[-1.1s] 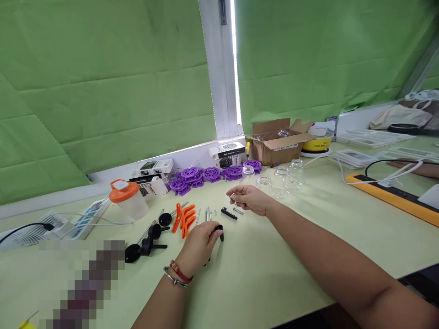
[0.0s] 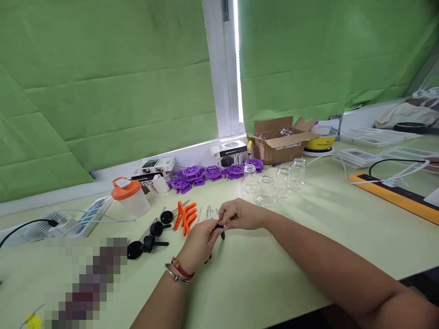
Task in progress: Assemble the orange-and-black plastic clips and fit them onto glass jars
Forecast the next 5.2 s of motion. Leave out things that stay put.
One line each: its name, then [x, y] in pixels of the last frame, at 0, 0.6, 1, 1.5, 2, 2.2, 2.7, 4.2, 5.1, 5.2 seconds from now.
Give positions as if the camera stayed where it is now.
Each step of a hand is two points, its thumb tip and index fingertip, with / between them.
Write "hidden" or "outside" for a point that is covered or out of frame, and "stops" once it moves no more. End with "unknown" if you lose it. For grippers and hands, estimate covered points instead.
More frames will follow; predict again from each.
black plastic clip handle: [221, 230] [217, 240] [213, 246] [213, 243] [213, 243] [213, 243] hidden hidden hidden hidden
black plastic clip handle: [228, 211] [228, 211] [228, 211] [230, 212] [225, 206] [219, 209] [219, 230] stops
small metal spring: hidden hidden hidden hidden hidden hidden hidden [239, 204] [220, 220] [221, 221]
left hand: [220, 229]/[220, 236] [216, 229]/[217, 232] [214, 231]/[214, 235] [210, 228]/[210, 230] [212, 222]/[211, 216] [214, 217]/[210, 205] [226, 232]/[224, 235] stops
right hand: [225, 230]/[220, 230] [216, 237]/[217, 231] [215, 237]/[217, 233] [231, 210]/[232, 210] [226, 208]/[228, 209] [222, 214]/[223, 213] [227, 213]/[224, 213] [245, 205]/[242, 206] [222, 224]/[219, 220] [223, 224]/[219, 220]

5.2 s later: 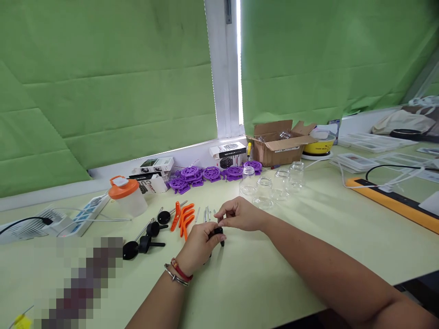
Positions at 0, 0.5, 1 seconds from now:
right hand: [220, 225]/[216, 221] [224, 231]/[217, 234] [222, 236]/[220, 234]

